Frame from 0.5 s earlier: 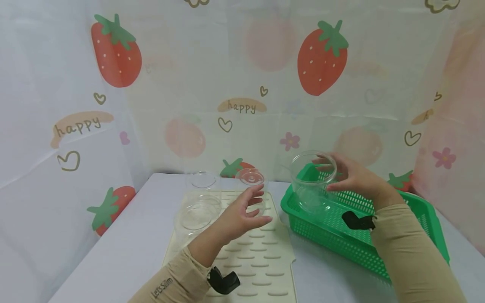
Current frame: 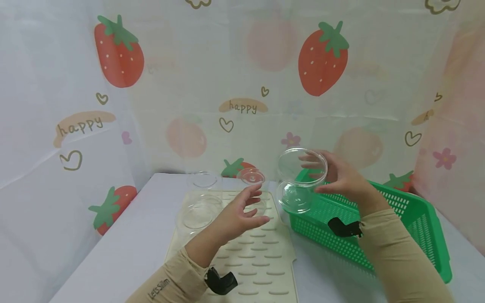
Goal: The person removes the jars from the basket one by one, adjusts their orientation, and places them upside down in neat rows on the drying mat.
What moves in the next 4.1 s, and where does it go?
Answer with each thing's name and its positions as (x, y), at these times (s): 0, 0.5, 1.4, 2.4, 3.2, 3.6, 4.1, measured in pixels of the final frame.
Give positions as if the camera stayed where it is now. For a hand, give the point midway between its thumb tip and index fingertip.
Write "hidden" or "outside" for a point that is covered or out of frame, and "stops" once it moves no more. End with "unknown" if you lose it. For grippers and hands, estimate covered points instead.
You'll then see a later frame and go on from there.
clear plastic jar: (299, 180) (287, 187) (279, 200) (274, 199) (272, 200) (272, 203) (272, 217)
left hand: (261, 197) (255, 204) (249, 204) (246, 203) (243, 201) (245, 203) (251, 212)
right hand: (300, 170) (293, 176) (289, 189) (289, 188) (301, 183) (298, 179) (272, 203)

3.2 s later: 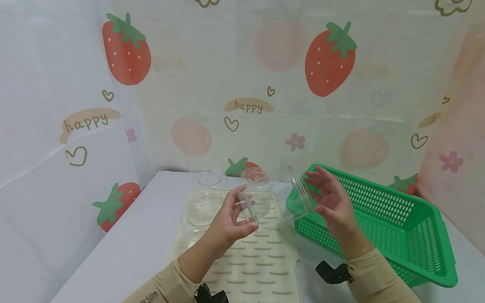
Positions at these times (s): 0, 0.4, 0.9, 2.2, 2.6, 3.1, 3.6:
clear plastic jar: (278, 200) (278, 203) (278, 217) (270, 222) (264, 226) (260, 237) (260, 253)
left hand: (249, 201) (250, 202) (257, 211) (246, 205) (234, 200) (226, 198) (223, 196)
right hand: (308, 183) (305, 180) (278, 203) (270, 209) (269, 209) (263, 221) (263, 235)

